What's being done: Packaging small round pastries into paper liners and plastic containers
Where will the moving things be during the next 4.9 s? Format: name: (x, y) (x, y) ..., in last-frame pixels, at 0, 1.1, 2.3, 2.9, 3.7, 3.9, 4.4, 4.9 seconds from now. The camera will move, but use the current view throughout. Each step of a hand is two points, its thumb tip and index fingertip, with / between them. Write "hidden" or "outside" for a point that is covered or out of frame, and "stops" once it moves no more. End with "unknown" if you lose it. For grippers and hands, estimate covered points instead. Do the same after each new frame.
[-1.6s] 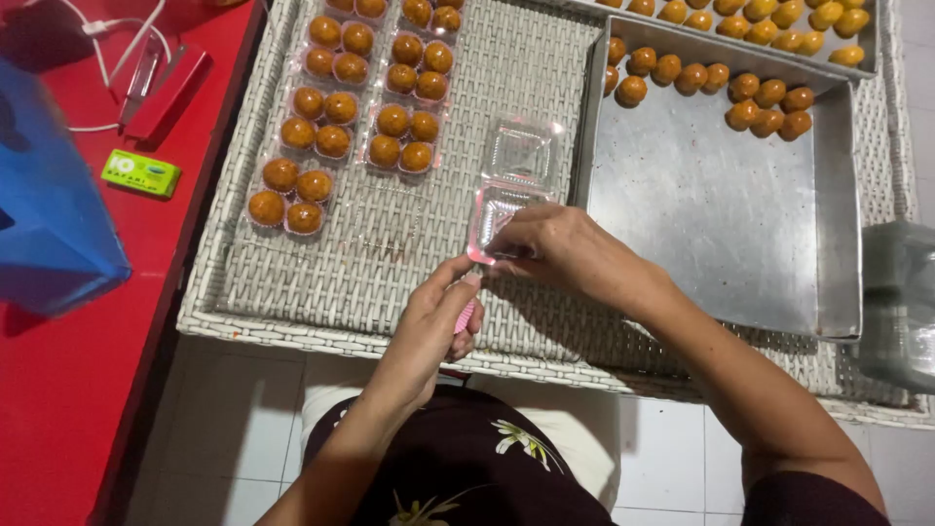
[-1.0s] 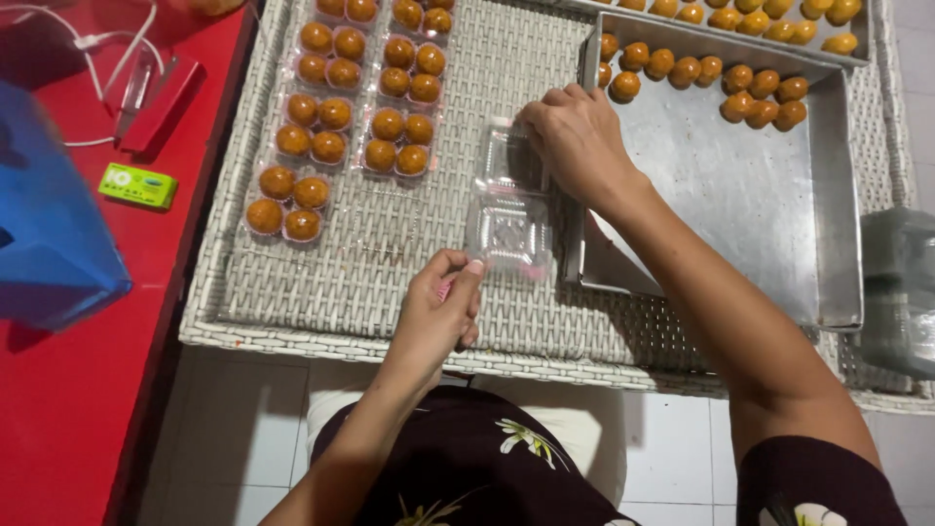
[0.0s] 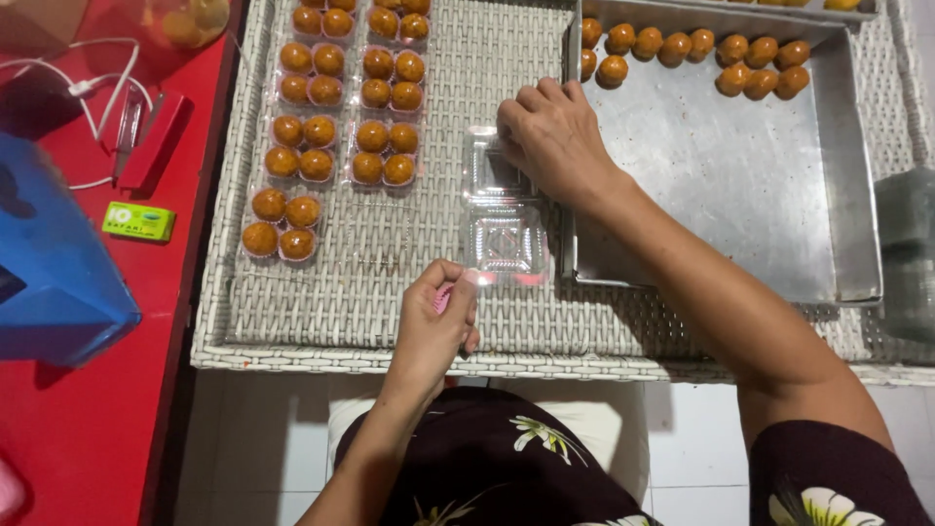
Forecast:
clear plastic clamshell container: (505, 205) (496, 206) (507, 187) (485, 152) (494, 131) stops
clear plastic clamshell container: (505, 207) (500, 209) (516, 191) (530, 209) (604, 260) (539, 274) (423, 299) (454, 296)
stack of pink paper liners: (443, 298) (439, 294) (394, 232) (420, 198) (452, 157) (391, 256) (373, 295) (407, 311)
left hand: (475, 276)/(476, 289) (467, 269)/(465, 287) (416, 184)/(417, 238) (490, 126)/(487, 170) (451, 132)/(465, 143) (405, 246)/(414, 232) (348, 297)/(373, 261) (385, 312)/(409, 279)
right hand: (507, 140)/(513, 127) (516, 154)/(522, 120) (537, 124)/(525, 132) (599, 194)/(568, 186) (616, 217)/(590, 224) (488, 350)/(490, 374) (441, 370)/(430, 368) (479, 309)/(467, 282)

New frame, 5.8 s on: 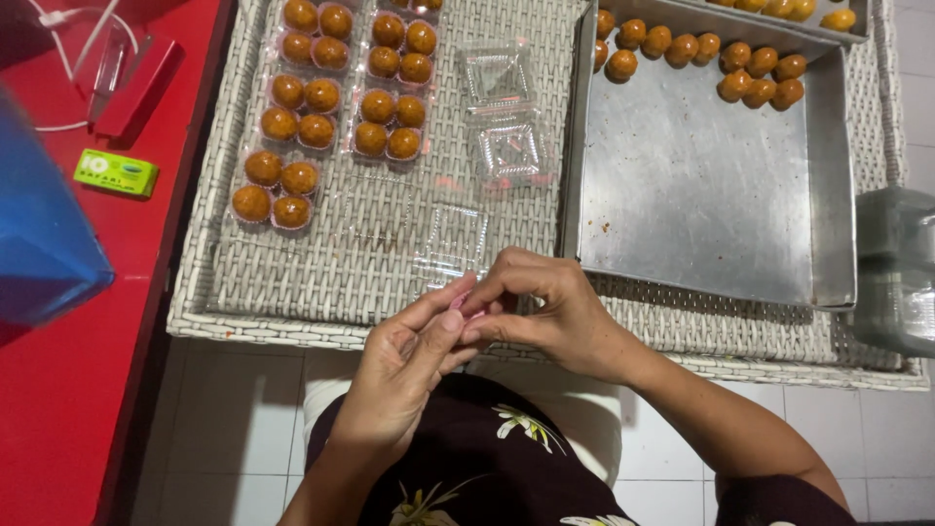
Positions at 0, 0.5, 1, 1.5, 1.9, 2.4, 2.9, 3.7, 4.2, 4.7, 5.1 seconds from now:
stack of pink paper liners: (466, 305) (460, 321) (444, 317) (467, 324) (441, 313) (401, 307) (444, 316) (440, 316) (449, 334) (432, 326) (440, 336)
pink paper liner: hidden hidden (477, 279) (497, 281) (470, 273) (425, 259) (468, 278) (468, 285) (471, 300) (456, 289) (461, 300)
round glazed pastry: (621, 66) (621, 66) (621, 66) (621, 66) (621, 66) (628, 75) (481, 266) (472, 280) (474, 297) (458, 286) (462, 297)
left hand: (456, 317)/(476, 276) (455, 313)/(465, 267) (434, 284)/(471, 274) (480, 288)/(494, 263) (448, 280)/(465, 252) (404, 279)/(418, 245) (452, 291)/(461, 253) (461, 298)/(466, 261) (464, 315)/(469, 278) (448, 304)/(451, 269) (460, 315)/(462, 281)
right hand: (469, 333)/(464, 310) (465, 323)/(458, 306) (476, 301)/(494, 293) (500, 305)/(504, 278) (623, 73)/(641, 43) (614, 78)/(636, 62) (482, 297)/(486, 244) (468, 319)/(474, 281) (468, 338)/(474, 303) (457, 321)/(451, 268) (458, 329)/(464, 290)

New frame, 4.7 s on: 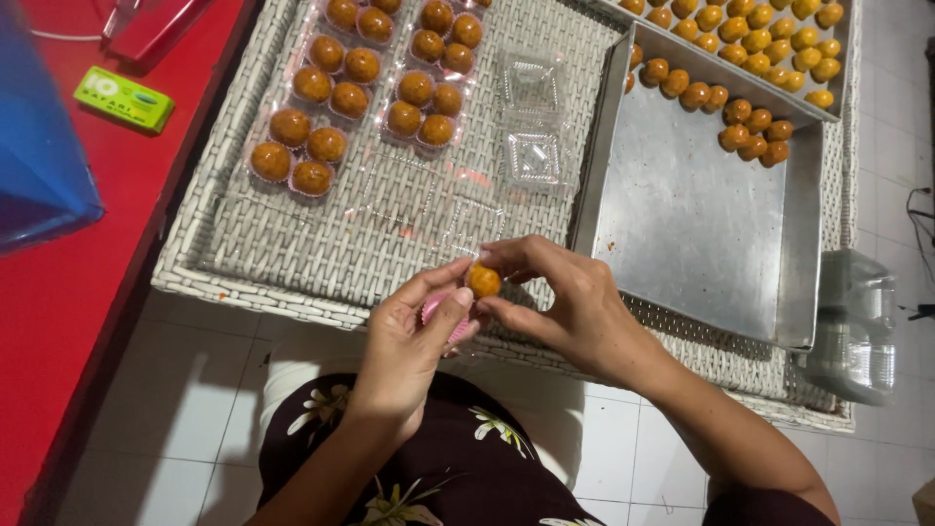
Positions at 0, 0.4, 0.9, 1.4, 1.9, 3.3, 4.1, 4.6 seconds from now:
stack of pink paper liners: (446, 316) (452, 327) (392, 329) (393, 323) (454, 296) (474, 295) (483, 273) (489, 306)
pink paper liner: (481, 282) (482, 293) (481, 214) (464, 215) stops
round glazed pastry: (484, 279) (484, 290) (480, 212) (465, 212) (471, 207) stops
left hand: (468, 296)/(471, 262) (477, 309)/(479, 275) (415, 306)/(438, 292) (420, 305)/(437, 286) (424, 264)/(472, 234) (476, 262)/(500, 231) (505, 286)/(519, 239) (505, 265)/(517, 244)
right hand: (484, 312)/(484, 259) (481, 321)/(492, 283) (485, 219)/(488, 211) (465, 223)/(463, 200) (461, 328)/(460, 299) (483, 309)/(470, 286) (498, 282)/(507, 274) (532, 282)/(543, 267)

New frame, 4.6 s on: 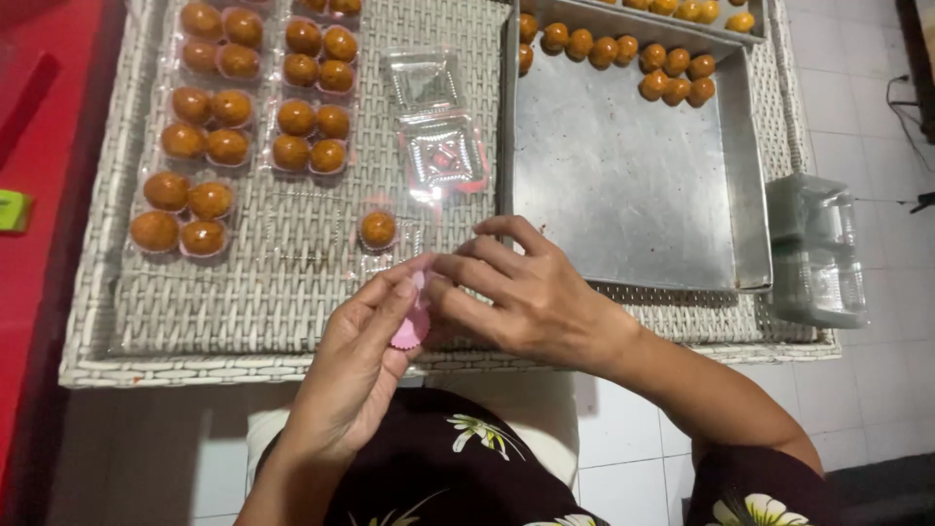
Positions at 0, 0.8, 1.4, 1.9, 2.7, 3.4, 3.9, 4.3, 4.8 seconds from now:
stack of pink paper liners: (409, 329) (417, 313) (411, 322) (416, 329) (397, 351) hidden hidden hidden hidden
pink paper liner: (422, 285) (448, 271) (441, 276) (432, 287) (438, 316) (423, 241) (418, 236) stops
round glazed pastry: (653, 86) (648, 93) (514, 237) (442, 284) (441, 312) (425, 237) (419, 233) stops
left hand: (411, 285)/(431, 256) (424, 282)/(438, 248) (416, 291)/(431, 256) (416, 300)/(430, 268) (435, 328)/(441, 295) (394, 293)/(380, 257) (398, 253)/(375, 224) stops
right hand: (422, 305)/(434, 285) (640, 98)/(654, 85) (517, 263)/(532, 210) (435, 309)/(451, 281) (441, 353)/(450, 307) (422, 258)/(433, 234) (421, 253)/(424, 225) (424, 244)/(422, 227) (423, 243)/(414, 224)

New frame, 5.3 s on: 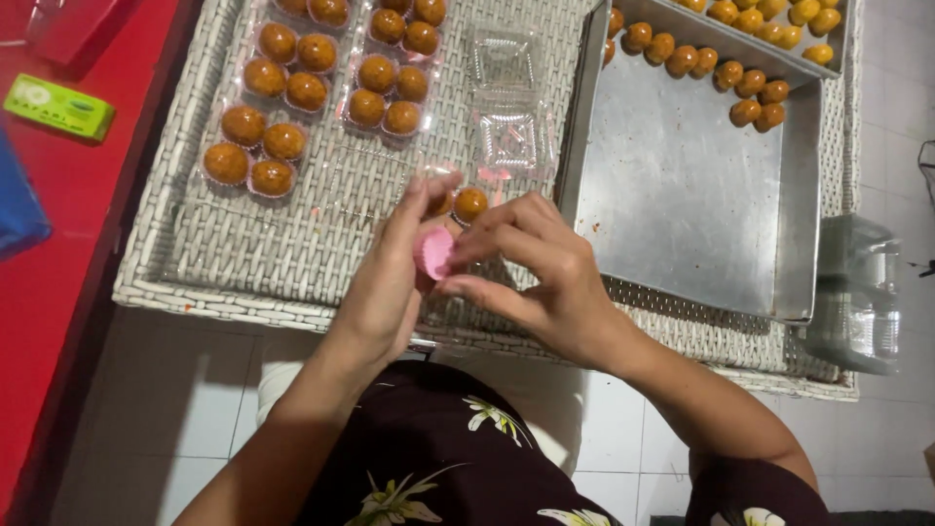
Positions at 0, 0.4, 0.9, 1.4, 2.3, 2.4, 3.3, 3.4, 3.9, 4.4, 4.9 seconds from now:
stack of pink paper liners: (435, 253) (469, 272) (480, 291) (495, 271) (493, 304) (495, 305) (481, 299) (478, 302) (477, 311) (467, 362) (420, 362)
pink paper liner: hidden hidden hidden hidden (523, 280) (525, 281) (514, 265) (508, 267) (496, 277) (487, 340) (436, 239)
round glazed pastry: (744, 113) (744, 113) (744, 113) (744, 113) (744, 113) (744, 113) (604, 229) (551, 268) (503, 273) (492, 333) (435, 236)
left hand: (409, 176)/(459, 178) (459, 210)/(503, 226) (494, 213)/(528, 238) (525, 286)/(538, 227) (514, 260)/(532, 250) (513, 261)/(530, 256) (492, 250)/(514, 238) (492, 256)/(512, 234) (490, 267)/(504, 234) (480, 323)/(493, 285) (431, 323)/(454, 294)
right hand: (441, 285)/(450, 264) (458, 299)/(463, 277) (480, 293)/(477, 279) (503, 296)/(520, 276) (733, 114)/(752, 105) (750, 110)/(775, 87) (588, 260)/(611, 210) (548, 297)/(552, 255) (501, 295)/(518, 271) (490, 349)/(493, 320) (438, 255)/(452, 230)

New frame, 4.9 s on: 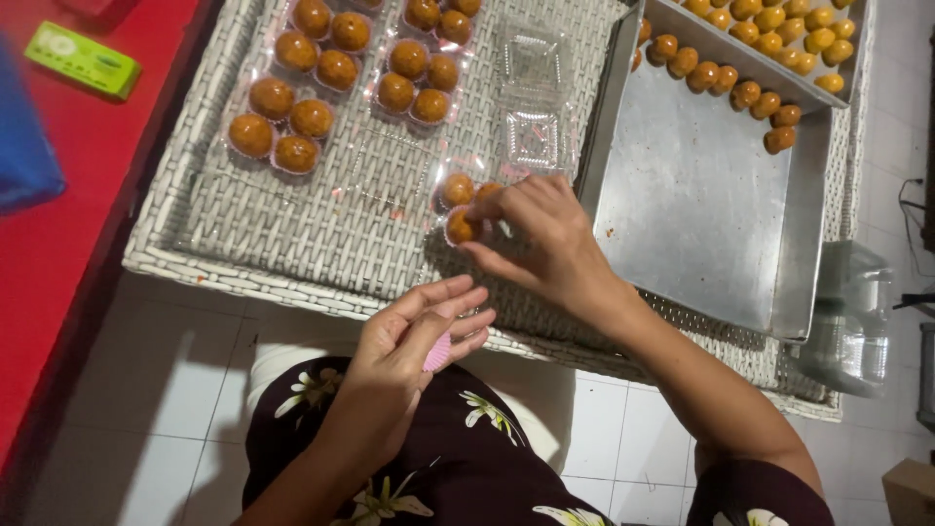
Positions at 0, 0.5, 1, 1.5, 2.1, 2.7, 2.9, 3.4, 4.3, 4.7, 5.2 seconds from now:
stack of pink paper liners: (435, 351) (422, 343) (420, 327) (436, 302) (459, 266) (487, 277) (483, 281) (496, 267) (536, 290) (524, 301) (528, 298)
pink paper liner: hidden hidden hidden hidden hidden hidden hidden hidden (548, 307) (565, 278) (561, 271)
left hand: (451, 312)/(473, 285) (433, 306)/(446, 267) (432, 284)/(441, 242) (449, 257)/(467, 230) (433, 196)/(493, 198) (480, 228)/(520, 210) (488, 237)/(520, 225) (523, 273)/(538, 244) (565, 305)/(567, 234) (541, 264)/(563, 254) (554, 261)/(568, 246)
right hand: (461, 245)/(478, 221) (452, 237)/(469, 217) (451, 231)/(452, 215) (473, 192)/(469, 186) (465, 299)/(461, 277) (498, 292)/(484, 278) (492, 286)/(494, 270) (494, 281)/(509, 266) (567, 303)/(560, 296) (559, 292)/(607, 285) (728, 152)/(747, 136)

